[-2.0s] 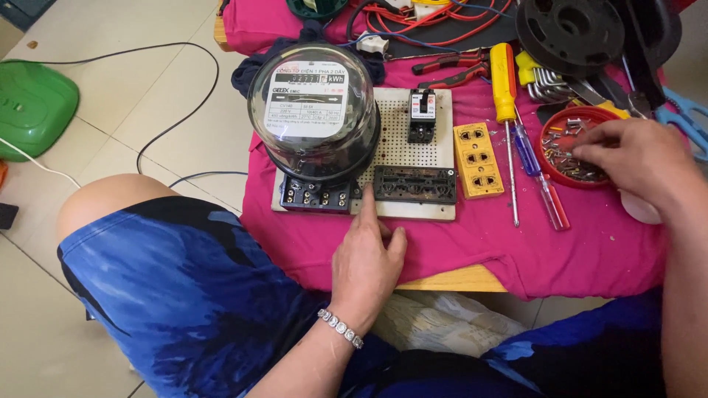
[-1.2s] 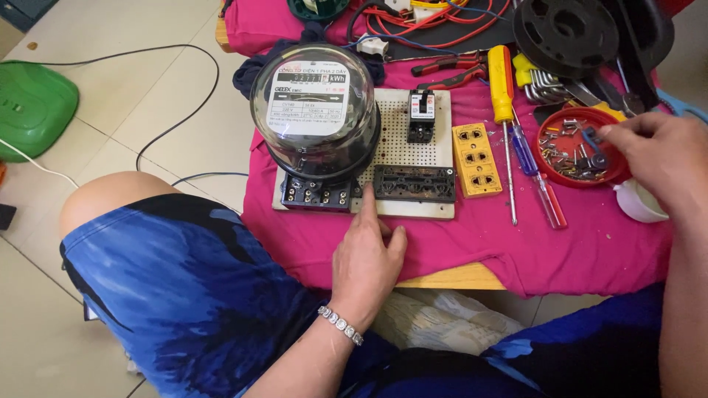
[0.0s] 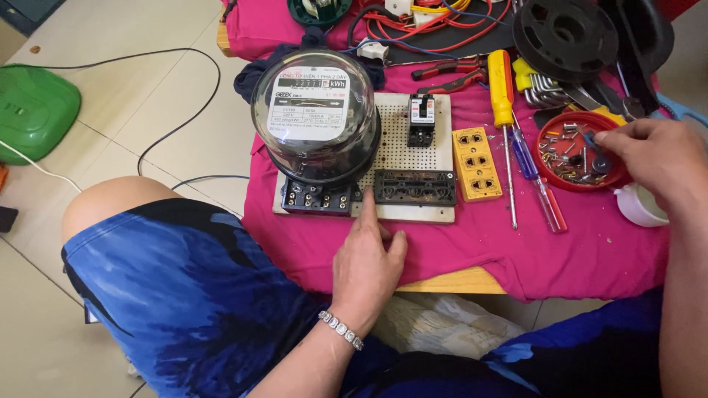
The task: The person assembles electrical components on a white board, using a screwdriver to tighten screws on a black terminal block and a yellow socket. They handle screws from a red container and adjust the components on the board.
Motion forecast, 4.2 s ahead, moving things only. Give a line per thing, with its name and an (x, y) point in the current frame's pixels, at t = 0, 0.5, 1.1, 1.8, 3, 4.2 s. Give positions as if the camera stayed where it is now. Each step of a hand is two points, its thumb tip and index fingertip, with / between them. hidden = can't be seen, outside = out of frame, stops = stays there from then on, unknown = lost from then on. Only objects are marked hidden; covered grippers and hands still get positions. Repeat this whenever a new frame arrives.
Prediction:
small metal screw: (594, 138) (537, 145) (405, 185) (384, 183) hidden hidden
right hand: (606, 138)/(614, 144) (542, 141)/(552, 143) (416, 194)/(408, 185) (392, 188)/(389, 181) (378, 193)/(391, 186) (388, 192)/(391, 187)

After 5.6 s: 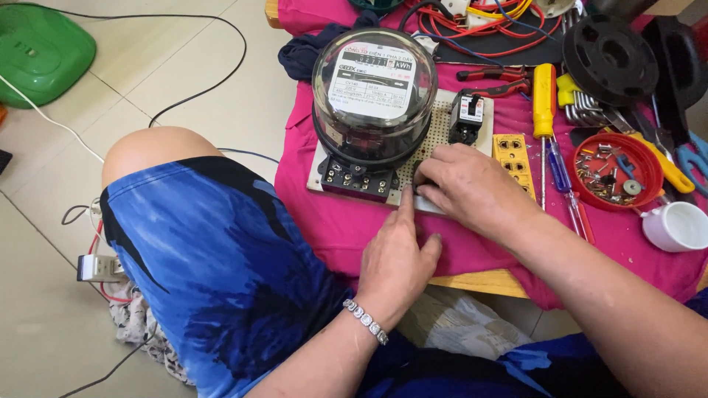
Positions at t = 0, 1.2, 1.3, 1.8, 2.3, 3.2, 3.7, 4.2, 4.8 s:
yellow and red screwdriver: (543, 134) (543, 134) (543, 134) (543, 134) (547, 136) (507, 80) (465, 96) (442, 102) (443, 111)
left hand: (433, 241)/(405, 191) (434, 242)/(405, 191) (435, 242)/(405, 191) (432, 236)/(407, 185) (432, 242)/(409, 186) (428, 241)/(405, 187) (429, 241)/(407, 188) (411, 204)/(410, 185) (420, 195)/(417, 177)
right hand: (422, 190)/(428, 184) (422, 192)/(428, 186) (422, 190)/(430, 187) (557, 139)/(566, 141) (545, 170)/(554, 164) (464, 116)/(456, 112) (434, 135)/(429, 123) (426, 152)/(422, 135) (428, 158)/(428, 137)

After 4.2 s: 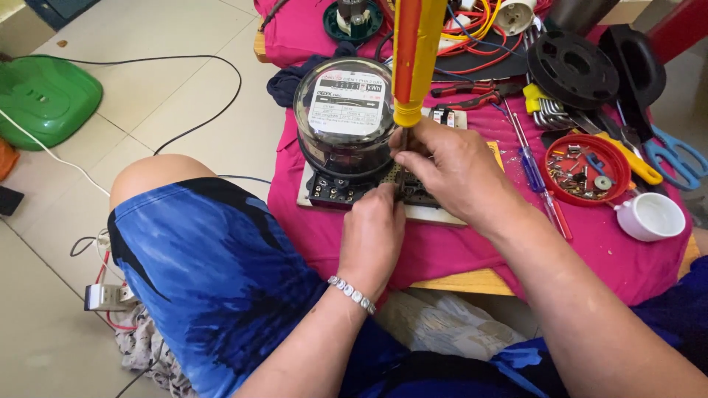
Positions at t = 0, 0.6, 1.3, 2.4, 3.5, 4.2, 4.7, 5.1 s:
yellow and red screwdriver: (407, 115) (408, 122) (385, 134) (406, 116) (400, 118) (410, 119) (413, 119) (407, 109)
left hand: (397, 209)/(396, 191) (406, 200)/(402, 184) (411, 193)/(399, 194) (403, 194)/(398, 198) stops
right hand: (403, 160)/(399, 145) (405, 165)/(404, 146) (401, 177)/(393, 171) (391, 169)/(405, 169) (396, 167)/(406, 166) (398, 169)/(409, 171) (398, 171)/(404, 161) (362, 107)/(408, 33)

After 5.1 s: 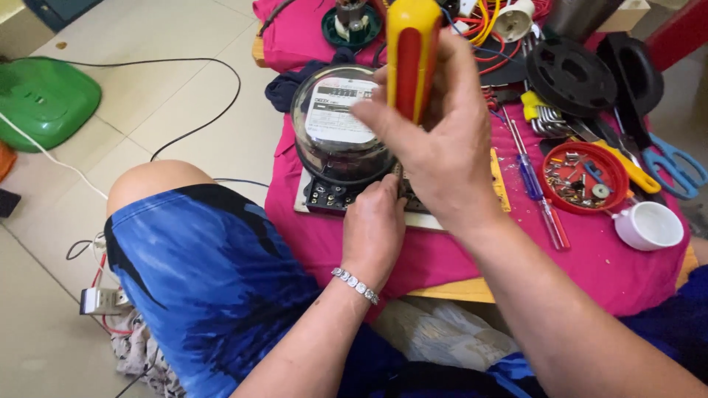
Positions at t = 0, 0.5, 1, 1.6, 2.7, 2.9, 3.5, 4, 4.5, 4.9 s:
yellow and red screwdriver: (405, 119) (403, 112) (394, 114) (389, 108) (403, 118) (403, 123) (404, 122) (414, 119) (401, 126) (404, 127)
left hand: (400, 204)/(396, 194) (402, 205)/(395, 195) (400, 205)/(393, 193) (400, 208)/(394, 187) (405, 208)/(403, 178) (404, 210)/(401, 188) (404, 212)/(405, 182) (404, 210)/(405, 187) (403, 209)/(401, 190) (403, 209)/(401, 192)
right hand: (360, 115)/(407, 41) (361, 68)/(372, 70) (354, 104)/(358, 30) (380, 105)/(368, 19) (380, 132)/(390, 87) (395, 139)/(384, 68) (387, 140)/(392, 92) (412, 136)/(394, 68) (388, 147)/(385, 89) (386, 147)/(384, 106)

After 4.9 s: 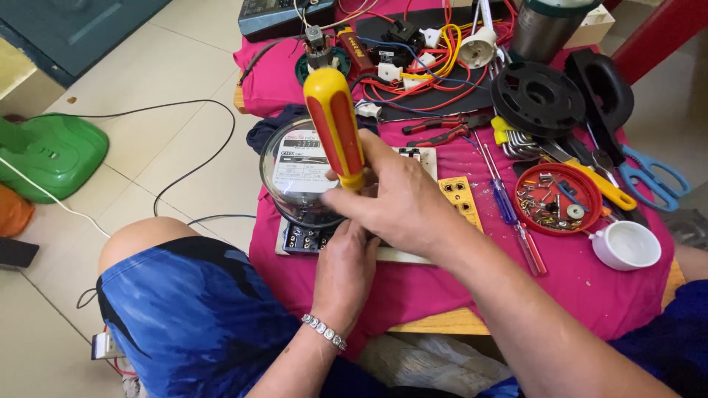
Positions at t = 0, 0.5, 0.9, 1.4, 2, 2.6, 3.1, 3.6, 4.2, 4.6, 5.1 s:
yellow and red screwdriver: (352, 178) (357, 178) (358, 178) (362, 167) (356, 172) (576, 157) (595, 224) (579, 246) (574, 246) stops
left hand: (375, 244)/(372, 228) (373, 245)/(371, 224) (373, 245)/(371, 224) (374, 244)/(370, 226) (372, 244)/(368, 231) (422, 236)/(428, 216) (525, 210)/(537, 192) (534, 189)/(537, 180) (541, 186)/(531, 180) (536, 182)/(528, 176) (538, 188)/(541, 186)
right hand: (334, 201)/(332, 159) (340, 195)/(354, 159) (339, 196)/(343, 145) (348, 185)/(345, 141) (347, 190)/(343, 122) (556, 140)/(570, 124) (574, 205)/(583, 213) (568, 225)/(569, 225) (563, 226)/(564, 231) (561, 226)/(563, 231) (558, 229)/(560, 229)

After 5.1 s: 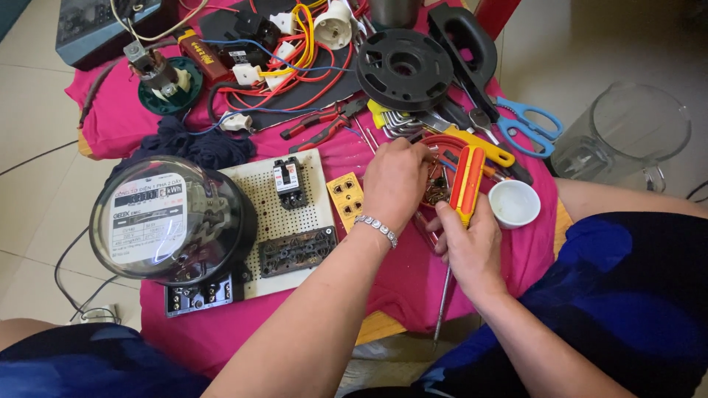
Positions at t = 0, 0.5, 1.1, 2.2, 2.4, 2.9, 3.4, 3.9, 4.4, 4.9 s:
small metal screw: hidden hidden (413, 148) (393, 162) (387, 163) (376, 159) (374, 156) (389, 162) (405, 171) (421, 210)
left hand: (424, 164)/(426, 161) (427, 155)/(425, 157) (412, 151)/(412, 158) (383, 167)/(389, 161) (383, 167)/(385, 151) (369, 163)/(373, 156) (368, 162)/(375, 156) (382, 164)/(385, 150) (394, 173)/(398, 159) (415, 220)/(420, 206)
right hand: (444, 206)/(450, 203) (442, 206)/(450, 204) (442, 205)/(449, 204) (440, 205)/(448, 205) (440, 207)/(448, 206) (438, 207)/(447, 206) (438, 207)/(447, 206) (438, 207)/(445, 205) (436, 208)/(445, 206) (426, 211)/(448, 207)

